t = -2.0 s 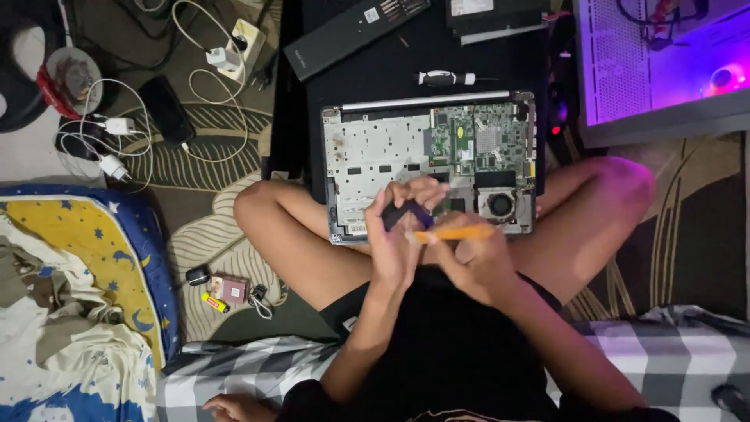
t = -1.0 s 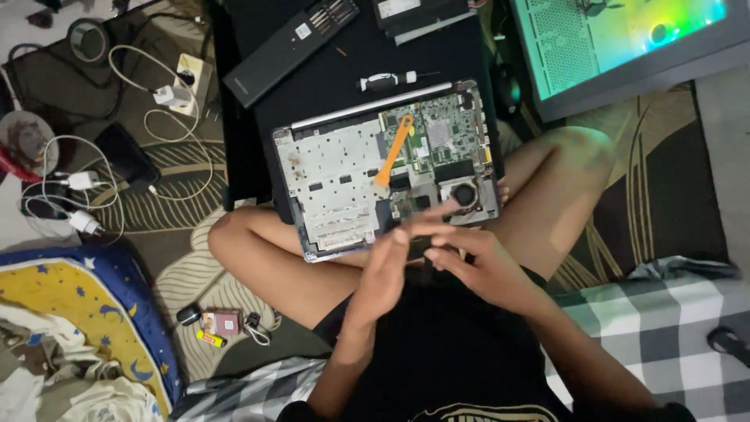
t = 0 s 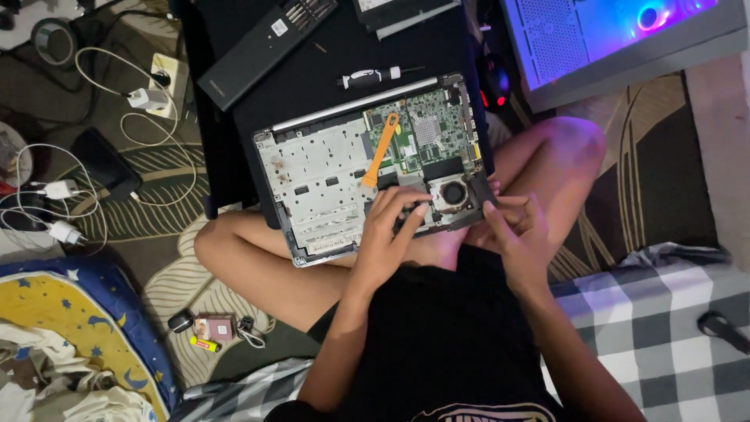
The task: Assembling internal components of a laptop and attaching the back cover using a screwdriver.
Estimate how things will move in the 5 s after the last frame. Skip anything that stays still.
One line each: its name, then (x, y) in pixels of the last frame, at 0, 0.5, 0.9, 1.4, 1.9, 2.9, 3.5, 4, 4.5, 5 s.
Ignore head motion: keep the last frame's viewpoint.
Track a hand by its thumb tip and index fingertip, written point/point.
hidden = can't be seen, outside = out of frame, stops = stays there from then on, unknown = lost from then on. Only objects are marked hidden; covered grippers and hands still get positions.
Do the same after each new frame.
black and white screwdriver: (371, 77) (371, 77) (371, 77) (371, 77) (371, 77) (374, 78) (548, 162) (522, 266) (522, 255) (549, 260)
left hand: (423, 207)/(433, 198) (425, 208)/(433, 197) (442, 225)/(434, 199) (418, 219)/(425, 202) (323, 160)/(331, 151) (275, 54)/(268, 54) (376, 191)/(369, 185) (423, 242)/(412, 207) (437, 242)/(426, 217) (470, 238)/(467, 219)
right hand: (491, 206)/(500, 204) (481, 211)/(493, 213) (480, 206)/(500, 202) (494, 202)/(498, 203) (450, 150)/(451, 144) (375, 87)/(374, 74) (518, 176)/(604, 130) (483, 266)/(567, 271) (483, 241)/(563, 273) (504, 244)/(536, 233)

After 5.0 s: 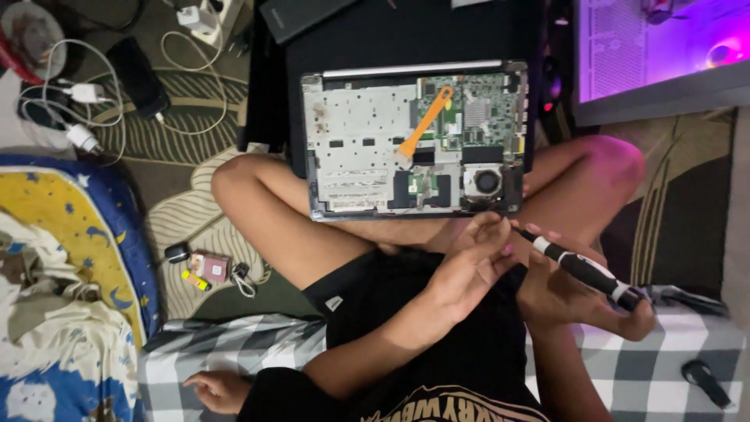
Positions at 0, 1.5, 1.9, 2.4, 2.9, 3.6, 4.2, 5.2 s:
black and white screwdriver: (582, 271) (570, 161) (572, 170) (575, 174) (567, 168) (570, 179) stops
left hand: (499, 234)/(498, 216) (485, 211)/(499, 172) (488, 213)/(502, 175) (488, 213)/(501, 176) (489, 214)/(501, 177) (489, 216)/(501, 180) (488, 218)/(501, 183) (472, 199)/(486, 149)
right hand: (535, 247)/(577, 241) (548, 181)/(590, 159) (548, 184)/(600, 172) (533, 175)/(598, 182) (538, 179)/(544, 172) (534, 180)/(589, 181) (549, 185)/(598, 183) (544, 183)/(568, 174)

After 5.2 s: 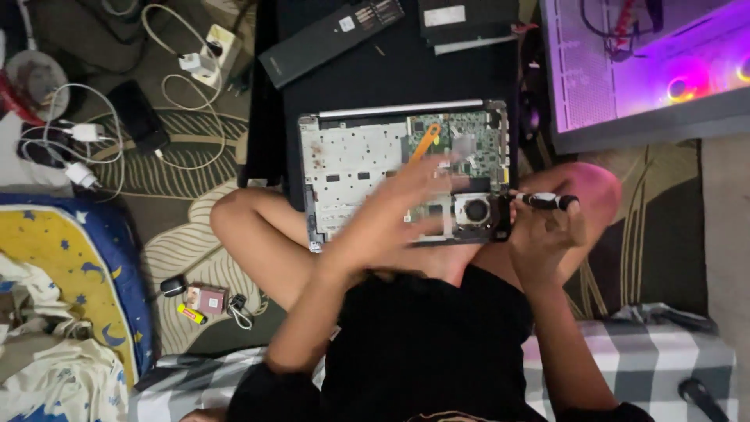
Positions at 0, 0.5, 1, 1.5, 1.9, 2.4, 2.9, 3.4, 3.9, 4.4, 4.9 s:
black and white screwdriver: (544, 202) (539, 210) (538, 199) (504, 236) (481, 252) (468, 258) (460, 221) (408, 222) (396, 226) (369, 236) (384, 235)
left hand: (455, 220)/(465, 174) (337, 44)/(328, 31) (337, 40)/(334, 40) (402, 212)/(415, 213) (400, 228)/(415, 228) (397, 226)/(415, 224) (386, 219)/(401, 214) (351, 245)/(353, 241) (355, 231)/(364, 232) (356, 228)/(364, 232) (359, 222)/(363, 239)
right hand: (522, 205)/(543, 196) (520, 215)/(523, 207) (518, 205)/(532, 198) (460, 231)/(553, 242) (422, 245)/(519, 270) (411, 242)/(503, 280) (426, 216)/(521, 227) (392, 233)/(427, 205) (388, 233)/(411, 212) (378, 246)/(360, 227) (368, 238)/(384, 231)

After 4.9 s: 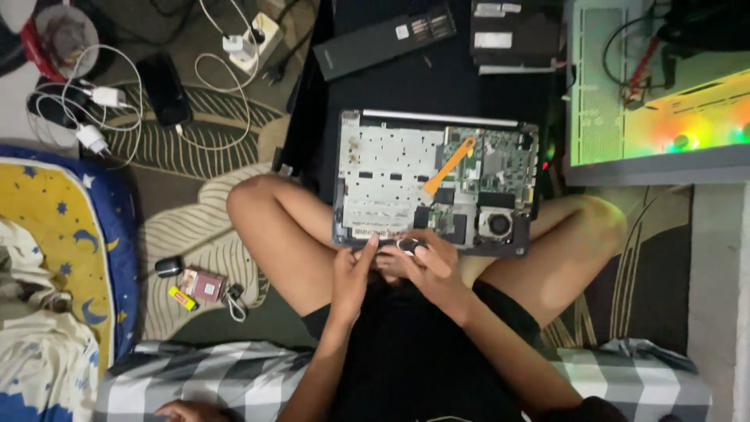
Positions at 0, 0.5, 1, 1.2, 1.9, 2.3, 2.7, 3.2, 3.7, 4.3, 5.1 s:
small orange cleaning brush: (450, 166) (450, 166) (450, 166) (450, 166) (450, 166) (450, 166) (450, 166) (450, 166) (450, 166) (450, 166) (433, 114)
black and white screwdriver: (408, 247) (402, 245) (410, 249) (409, 250) (408, 253) (410, 251) (416, 230) (509, 224) (520, 192) (480, 87) (482, 87)
laptop with exposed internals: (435, 182) (435, 182) (435, 182) (435, 182) (435, 182) (435, 182) (435, 182) (435, 182) (440, 169) (444, 172) (442, 166)
left hand: (381, 232)/(381, 249) (376, 238)/(380, 238) (378, 237)/(383, 240) (377, 240)/(381, 241) (392, 236)/(382, 264) (399, 231)/(388, 262) (401, 234)/(398, 262) (410, 243)/(420, 257) (409, 238)/(423, 266) (394, 181)/(393, 161) (391, 172)/(393, 151)
right hand: (389, 249)/(411, 244) (396, 254)/(407, 248) (398, 257)/(411, 255) (398, 255)/(413, 254) (410, 253)/(404, 254) (411, 253)/(409, 258) (394, 245)/(418, 231) (484, 226)/(507, 213) (481, 203)/(528, 186) (496, 98)/(493, 83) (427, 113)/(433, 98)

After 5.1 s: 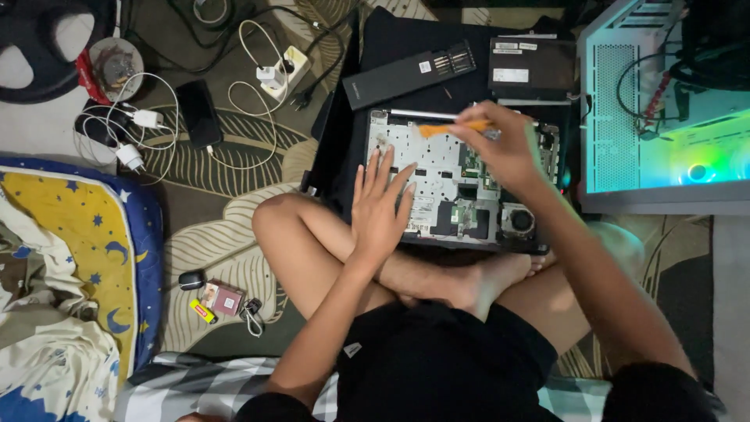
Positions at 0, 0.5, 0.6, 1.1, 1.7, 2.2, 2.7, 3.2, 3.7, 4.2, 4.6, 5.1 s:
small orange cleaning brush: (455, 128) (426, 123) (466, 126) (576, 170) (615, 207) (540, 206) (473, 205) (413, 202) (357, 200) (393, 124) (576, 143) (583, 272)
left hand: (413, 184)/(415, 165) (414, 186)/(417, 169) (415, 186)/(417, 168) (417, 189)/(418, 171) (418, 189)/(420, 172) (419, 185)/(419, 173) (418, 186)/(417, 173) (360, 191)/(363, 187) (375, 230)/(338, 218) (374, 238)/(382, 211) stops
right hand: (448, 131)/(453, 118) (438, 128)/(438, 132) (489, 129)/(479, 131) (588, 181)/(587, 180) (601, 213)/(624, 191) (555, 147)/(556, 145) (473, 203)/(473, 206) (468, 132)/(460, 134) (352, 184)/(347, 186) (399, 121)/(402, 122) (602, 151)/(593, 142) (614, 279)/(597, 288)

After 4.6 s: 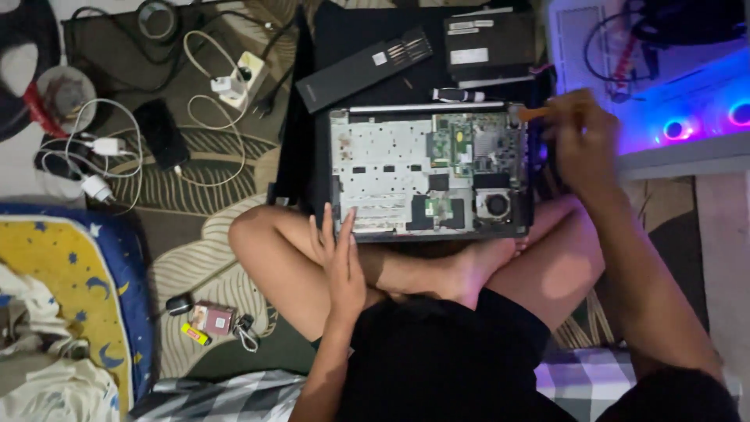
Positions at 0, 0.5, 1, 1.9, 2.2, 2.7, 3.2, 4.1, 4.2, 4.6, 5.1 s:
small orange cleaning brush: (537, 113) (561, 242) (422, 247) (436, 85) stops
thin black wire: hidden hidden hidden hidden hidden (352, 165) (409, 153) (392, 163) (383, 163) (375, 174) (374, 177)
left hand: (352, 241)/(354, 212) (354, 238)/(357, 210) (355, 233)/(331, 203) (354, 235)/(333, 208) (357, 233)/(330, 203) (354, 236)/(329, 206) (368, 237)/(353, 215) (420, 199)/(427, 191) (409, 199)/(415, 192) stops
right hand: (565, 118)/(555, 109) (593, 246)/(578, 256) (431, 246)/(419, 248) (353, 101)/(345, 79) (336, 124)/(334, 124) (360, 264)/(357, 263) (514, 241)/(533, 241) (556, 193)/(546, 194) (539, 182)/(530, 185) (485, 171)/(483, 166) (488, 187)/(484, 179)

